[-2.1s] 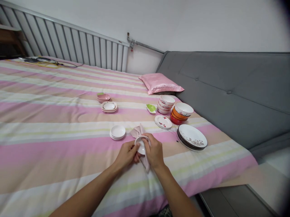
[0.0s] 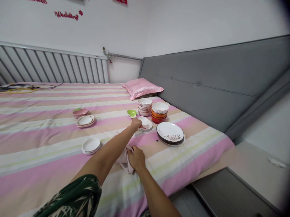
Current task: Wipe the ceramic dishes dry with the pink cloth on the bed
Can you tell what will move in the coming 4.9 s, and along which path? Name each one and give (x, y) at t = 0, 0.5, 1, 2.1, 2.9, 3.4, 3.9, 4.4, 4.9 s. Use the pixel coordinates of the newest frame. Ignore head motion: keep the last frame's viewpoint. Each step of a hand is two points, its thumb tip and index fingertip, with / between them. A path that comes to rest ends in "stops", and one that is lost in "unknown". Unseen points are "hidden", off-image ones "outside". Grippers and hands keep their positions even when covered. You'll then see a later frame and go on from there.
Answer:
pink cloth: (126, 160) (127, 161) (125, 160) (125, 157) (125, 149) (123, 143) (110, 162) (113, 165) (117, 164)
small white dish: (143, 122) (143, 123) (143, 124) (138, 126) stops
small white dish: (91, 145) (91, 145) (91, 145) (90, 149) (88, 146) (108, 138) (109, 143) (114, 146) (116, 147)
right hand: (130, 149)/(130, 152) (130, 148)/(129, 151) (130, 149)/(129, 152) (132, 145)/(132, 148) (136, 140)/(133, 138) (133, 127)/(124, 127) (115, 145)/(120, 137) (119, 145)/(118, 147) (122, 143)/(120, 144)

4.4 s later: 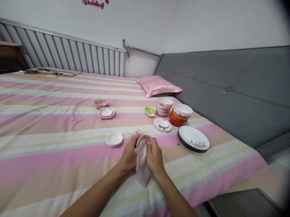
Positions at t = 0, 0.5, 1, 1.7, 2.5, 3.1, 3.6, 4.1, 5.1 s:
small white dish: (144, 142) (145, 144) (146, 143) (146, 145) (145, 146) (144, 147) (138, 159) (141, 154) (143, 147)
left hand: (147, 152)/(144, 137) (147, 155)/(146, 134) (141, 148)/(146, 138) (143, 147)/(146, 145) (143, 151)/(142, 159) (141, 153)/(143, 156) (135, 160)/(136, 164) (146, 154)/(149, 154) (145, 146)/(149, 143)
right hand: (149, 142)/(146, 144) (152, 140)/(149, 140) (153, 142)/(150, 141) (152, 142)/(149, 141) (150, 142)/(148, 142) (148, 143)/(146, 145) (142, 151)/(141, 153) (144, 147)/(144, 144) (150, 142)/(146, 138)

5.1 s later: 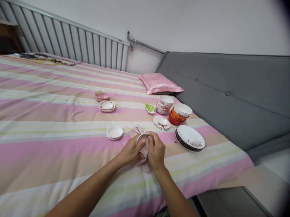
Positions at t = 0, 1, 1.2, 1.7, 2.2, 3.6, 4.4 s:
small white dish: (144, 140) (142, 135) (139, 136) (140, 133) stops
left hand: (146, 140)/(150, 138) (140, 138)/(140, 137) (138, 139)/(140, 138) (140, 134)/(141, 139) (139, 134)/(139, 135) (139, 134)/(138, 141) (138, 134)/(139, 138)
right hand: (151, 137)/(147, 133) (149, 135)/(147, 131) (144, 137)/(143, 132) (148, 132)/(146, 130) (150, 133)/(148, 131) (146, 132)/(144, 132) (146, 132)/(145, 132)

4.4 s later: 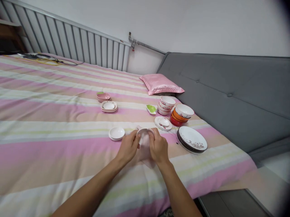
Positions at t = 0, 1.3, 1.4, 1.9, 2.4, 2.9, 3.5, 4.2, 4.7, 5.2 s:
pink cloth: (145, 150) (148, 152) (148, 152) (147, 145) (146, 151) (148, 151) (144, 154) (138, 154) stops
small white dish: (145, 135) (150, 134) (147, 136) (147, 133) (145, 135) (151, 133) (145, 135) (137, 128) (141, 130) (140, 129)
left hand: (141, 134)/(142, 139) (149, 138)/(149, 138) (145, 137)/(146, 135) (148, 137)/(147, 138) (143, 135)/(143, 141) (143, 133)/(145, 134) (151, 149)/(145, 125) (138, 135)/(139, 122) (135, 131)/(144, 130) (136, 129)/(145, 130)
right hand: (149, 133)/(147, 133) (156, 133)/(153, 132) (153, 134)/(150, 132) (155, 132)/(151, 133) (150, 134)/(147, 132) (154, 131)/(150, 131) (147, 133)/(150, 131) (144, 146)/(135, 134) (140, 147)/(136, 130) (140, 141)/(135, 130)

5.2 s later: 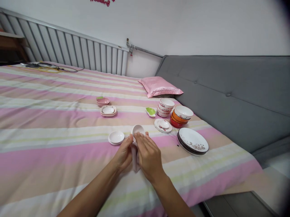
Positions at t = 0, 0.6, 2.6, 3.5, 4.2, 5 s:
pink cloth: (135, 157) (146, 152) hidden (142, 156) (143, 154) (140, 156)
small white dish: (138, 133) (143, 136) (145, 139) (143, 140) stops
left hand: (134, 133)/(143, 134) (142, 141)/(140, 137) (148, 149)/(148, 149) (142, 144)/(142, 136) (141, 143)/(142, 136) (141, 144)/(144, 136)
right hand: (139, 145)/(133, 134) (152, 139)/(148, 133) unknown

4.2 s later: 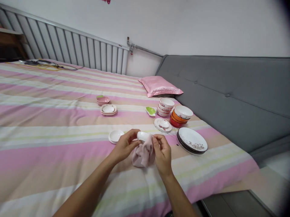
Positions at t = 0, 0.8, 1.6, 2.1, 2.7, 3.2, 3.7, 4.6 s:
left hand: (142, 141)/(143, 135) (142, 143)/(145, 135) (145, 141)/(145, 135) (143, 138)/(146, 134) (141, 140)/(142, 136) (143, 139)/(141, 135) (150, 144)/(148, 138) (145, 138)/(145, 136)
right hand: (154, 138)/(152, 138) (147, 141)/(145, 134) (150, 138)/(149, 131) (149, 141)/(147, 138) (149, 142)/(149, 139) (152, 140)/(151, 131) (152, 138)/(150, 133) (150, 139)/(150, 141)

